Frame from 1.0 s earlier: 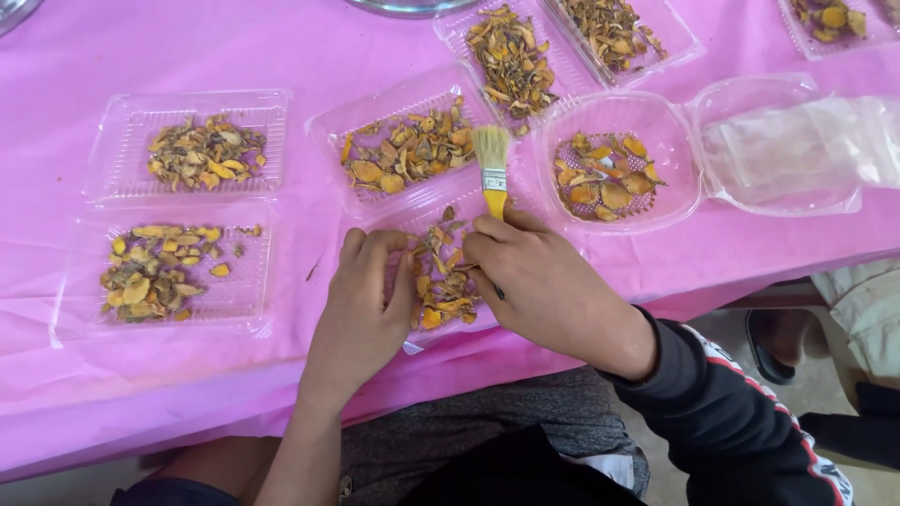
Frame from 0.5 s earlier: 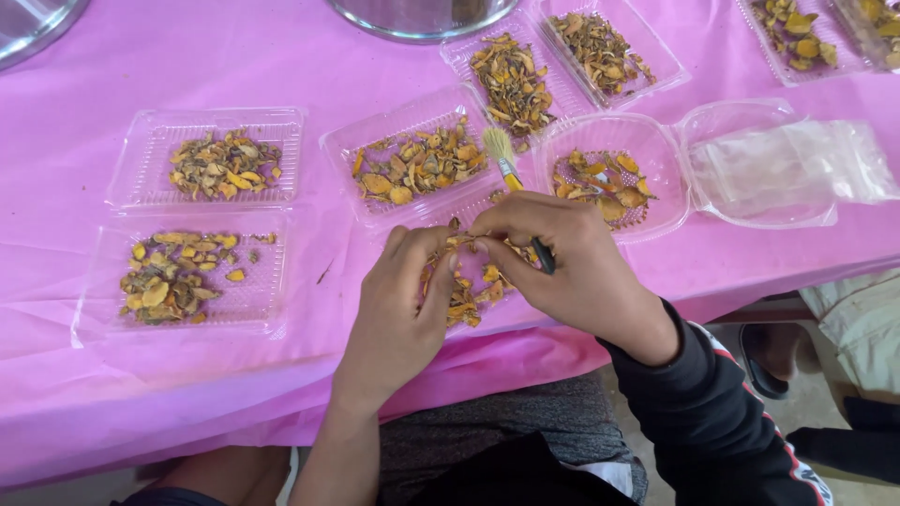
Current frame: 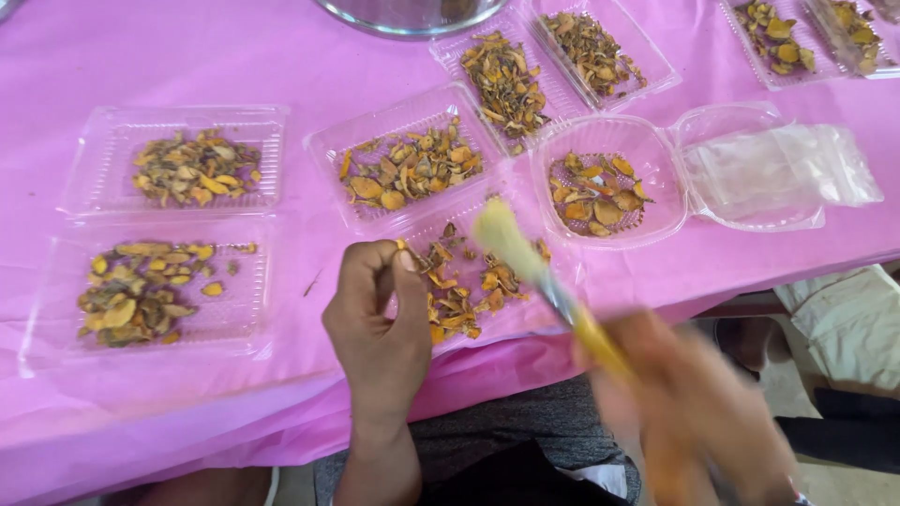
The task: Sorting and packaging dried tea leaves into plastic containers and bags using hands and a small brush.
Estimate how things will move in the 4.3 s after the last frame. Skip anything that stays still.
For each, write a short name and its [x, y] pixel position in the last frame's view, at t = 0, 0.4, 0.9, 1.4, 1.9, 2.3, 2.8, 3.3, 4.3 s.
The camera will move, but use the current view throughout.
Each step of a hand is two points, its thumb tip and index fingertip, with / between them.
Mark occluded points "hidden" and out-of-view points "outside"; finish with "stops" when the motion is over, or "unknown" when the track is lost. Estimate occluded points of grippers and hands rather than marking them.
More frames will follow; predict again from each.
small yellow-handled brush: [579, 319] [569, 471] [506, 323] [496, 241] [468, 235] [447, 256] [517, 306] [540, 239] [664, 209]
small dried orange-brown piece: [401, 245] [389, 239] [400, 247] [410, 253] [422, 269] [426, 273] [422, 273] [418, 273] hidden
left hand: [404, 259]/[410, 270] [394, 254]/[403, 267] [398, 263]/[406, 276] [410, 268]/[415, 275] [419, 283]/[422, 270] [421, 286]/[434, 298] [418, 289]/[423, 299] [423, 291]/[428, 297] [242, 439]/[250, 426]
right hand: [641, 388]/[612, 314] [597, 371]/[581, 317] [539, 354]/[510, 325] [500, 304]/[477, 264] [466, 273]/[453, 263] [443, 295]/[438, 304] [553, 321]/[515, 288] [549, 288]/[518, 261] [660, 240]/[641, 228]

